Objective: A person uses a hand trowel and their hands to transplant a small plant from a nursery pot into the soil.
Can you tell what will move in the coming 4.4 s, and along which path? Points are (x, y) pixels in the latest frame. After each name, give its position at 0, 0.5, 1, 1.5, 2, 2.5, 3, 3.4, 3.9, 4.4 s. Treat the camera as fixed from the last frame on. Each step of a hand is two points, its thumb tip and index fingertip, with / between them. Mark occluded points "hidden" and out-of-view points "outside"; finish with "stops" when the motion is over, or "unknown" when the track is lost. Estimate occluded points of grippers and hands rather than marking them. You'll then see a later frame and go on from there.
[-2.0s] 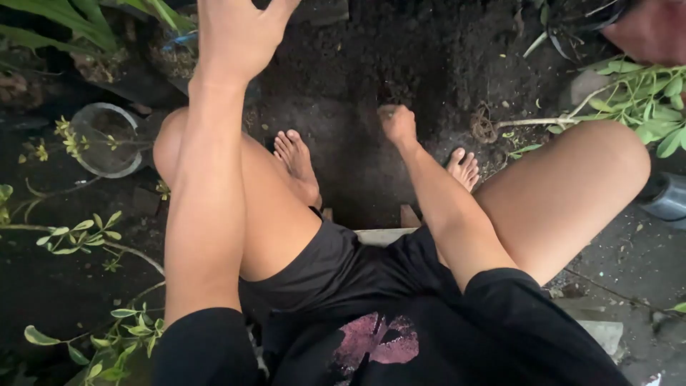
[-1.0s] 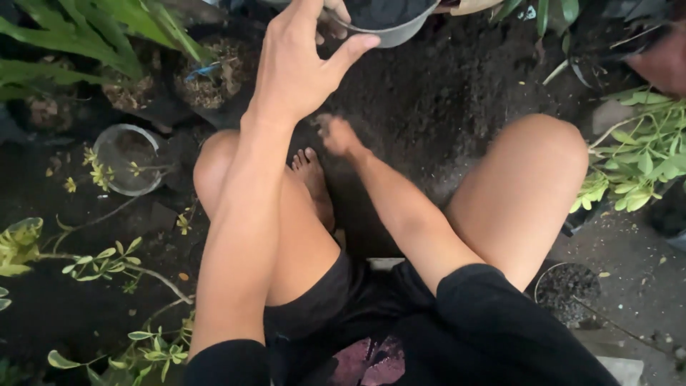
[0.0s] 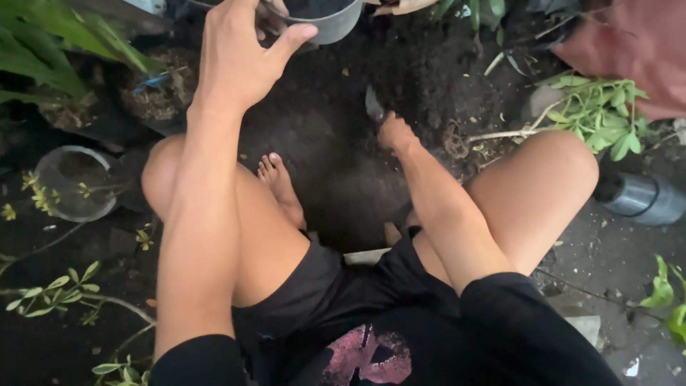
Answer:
small grey plastic pot: (319, 13) (334, 114) (312, 157) (308, 150) stops
metal hand trowel: (376, 110) (424, 99) (417, 143) (405, 152) (390, 155) (437, 77) (396, 119) (386, 158) (378, 159) (377, 133)
left hand: (310, 34)/(282, 21) (337, 144)/(320, 137) (318, 184)/(286, 135) (316, 183)/(282, 135) (322, 177)/(276, 144) (325, 182)/(279, 150) (323, 180)/(275, 147) (323, 178)/(276, 143) (316, 184)/(273, 141) (286, 172)/(263, 140)
right hand: (387, 130)/(389, 126) (412, 137)/(426, 123) (400, 181)/(414, 152) (386, 186)/(402, 172) (369, 183)/(385, 173) (424, 106)/(435, 91) (387, 146)/(397, 134) (382, 183)/(386, 182) (378, 177)/(384, 180) (377, 150)/(391, 155)

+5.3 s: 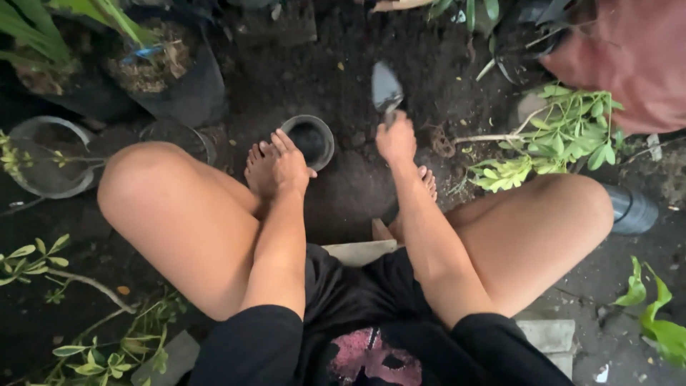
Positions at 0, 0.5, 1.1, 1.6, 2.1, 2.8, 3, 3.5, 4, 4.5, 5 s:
metal hand trowel: (387, 95) (379, 153) (366, 138) (390, 125) (356, 154) (356, 164) (350, 161) (375, 137) (381, 155) (368, 138) (372, 128)
left hand: (315, 180)/(277, 135) (309, 176)/(271, 124) (289, 158)/(268, 122) (284, 156)/(268, 121) (303, 171)/(276, 128) (298, 172)/(271, 127) (286, 171)/(268, 125) (294, 177)/(270, 132) (289, 167)/(268, 126) (281, 156)/(268, 123) (319, 179)/(277, 132)
right hand: (384, 129)/(395, 118) (371, 180)/(380, 163) (362, 145)/(370, 139) (387, 154)/(392, 139) (366, 170)/(370, 169) (363, 176)/(372, 175) (361, 176)/(369, 175) (382, 167)/(391, 161) (380, 175)/(387, 167) (363, 145)/(367, 140) (377, 151)/(381, 143)

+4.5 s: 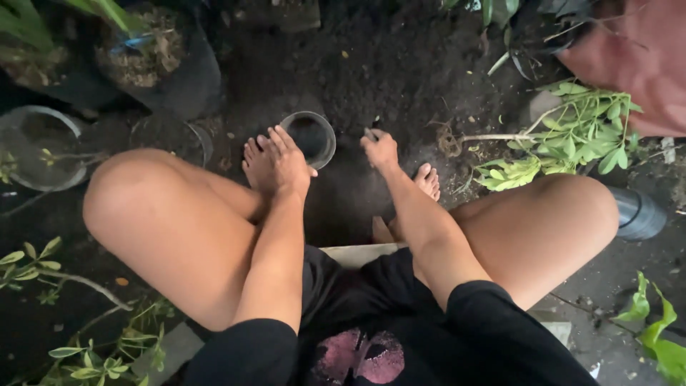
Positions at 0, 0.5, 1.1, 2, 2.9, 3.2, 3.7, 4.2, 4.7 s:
small grey plastic pot: (307, 139) (307, 139) (307, 139) (314, 136) (332, 122) (328, 125) (323, 120) (310, 142) (310, 142)
metal hand trowel: (370, 132) (373, 124) (395, 104) (339, 132) (346, 145) (380, 121) (401, 128) (378, 145) (349, 125)
left hand: (275, 157)/(262, 122) (317, 176)/(272, 126) (322, 161)/(273, 129) (295, 144)/(265, 137) (319, 128)/(309, 117) (310, 124)/(300, 115) (295, 128)/(293, 119) (325, 166)/(283, 119) (322, 162)/(281, 118)
right hand: (364, 140)/(368, 134) (378, 149)/(383, 140) (387, 145)/(397, 134) (372, 156)/(371, 140) (376, 155)/(370, 151) (411, 138)/(403, 140) (397, 159)/(401, 140) (373, 163)/(379, 166) (366, 161)/(376, 156)

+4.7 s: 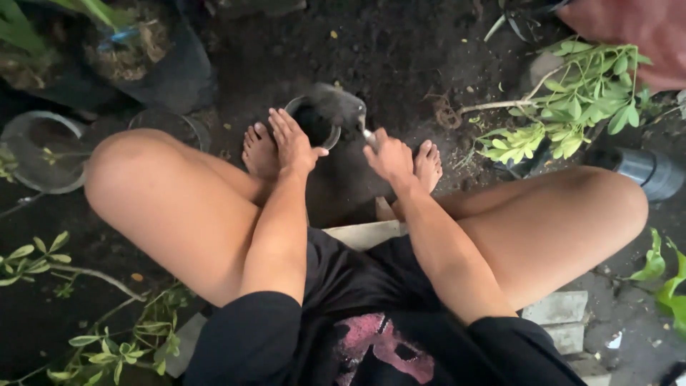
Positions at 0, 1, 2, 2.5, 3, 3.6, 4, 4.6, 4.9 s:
metal hand trowel: (349, 114) (389, 121) (389, 121) (389, 121) (389, 121) (378, 113) (382, 105) (426, 73) (381, 107)
leafy plant with variegated leaves: (557, 100) (557, 100) (554, 28) outside (217, 66) (267, 82) (293, 91) (285, 82) (291, 82)
left hand: (325, 153)/(280, 113) (339, 118)/(335, 93) (528, 85)/(552, 31) (356, 94)/(344, 60) (288, 73)/(290, 62) (310, 105)/(299, 104) (319, 122)/(312, 119) (316, 116)/(310, 114) (327, 114)/(310, 111)
right hand: (370, 148)/(379, 142) (481, 97)/(476, 103) (515, 56)/(541, 52) (341, 43)/(363, 17) (365, 83)/(373, 66) (389, 143)/(398, 134) (383, 122)/(396, 120) (422, 99)/(429, 80) (371, 126)/(378, 116)

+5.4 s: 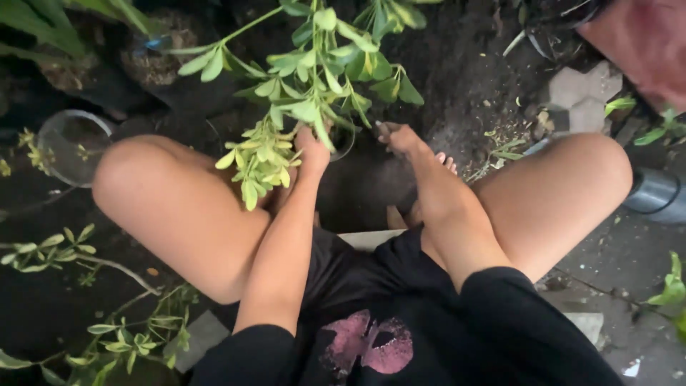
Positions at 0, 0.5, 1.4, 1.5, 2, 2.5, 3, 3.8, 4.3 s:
metal hand trowel: (377, 128) (373, 127) (390, 146) (385, 143) (368, 129) (381, 121) (362, 124) (379, 109) (374, 130)
leafy plant with variegated leaves: (300, 88) (301, 94) (297, 97) (295, 98) (287, 106) (290, 98) (295, 103) (297, 105) (290, 112)
right hand: (377, 139)/(378, 131) (381, 146)/(384, 126) (398, 168)/(403, 168) (394, 166)/(398, 166) (365, 137)/(371, 137) (380, 136)/(389, 132) (375, 151)/(383, 133) (388, 138)/(399, 132) (381, 150)/(387, 148)

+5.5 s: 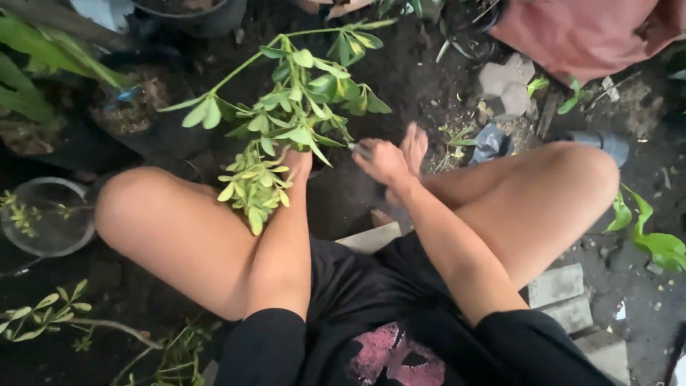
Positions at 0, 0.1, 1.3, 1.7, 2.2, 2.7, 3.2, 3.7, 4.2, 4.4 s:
metal hand trowel: (352, 147) (349, 146) (323, 134) (370, 92) (355, 137) (345, 132) (362, 114) (335, 168) (363, 125) (387, 91)
leafy plant with variegated leaves: (284, 118) (288, 116) (268, 131) (261, 117) (272, 105) (273, 100) (266, 95) (272, 94) (268, 93) (264, 95)
left hand: (325, 130)/(304, 121) (326, 130)/(305, 121) (324, 131)/(296, 134) (323, 131)/(294, 137) (326, 128)/(298, 138) (325, 126)/(293, 136) (318, 119)/(286, 128) (322, 117)/(291, 126) (318, 120)/(287, 131) (318, 122)/(285, 135)
right hand: (355, 155)/(360, 144) (354, 160)/(359, 147) (347, 156)/(347, 148) (365, 134)/(375, 117) (357, 167)/(359, 146) (348, 144)/(351, 144) (372, 135)/(374, 126) (355, 166)/(361, 172) (390, 133)/(393, 130) (382, 129)/(390, 103)

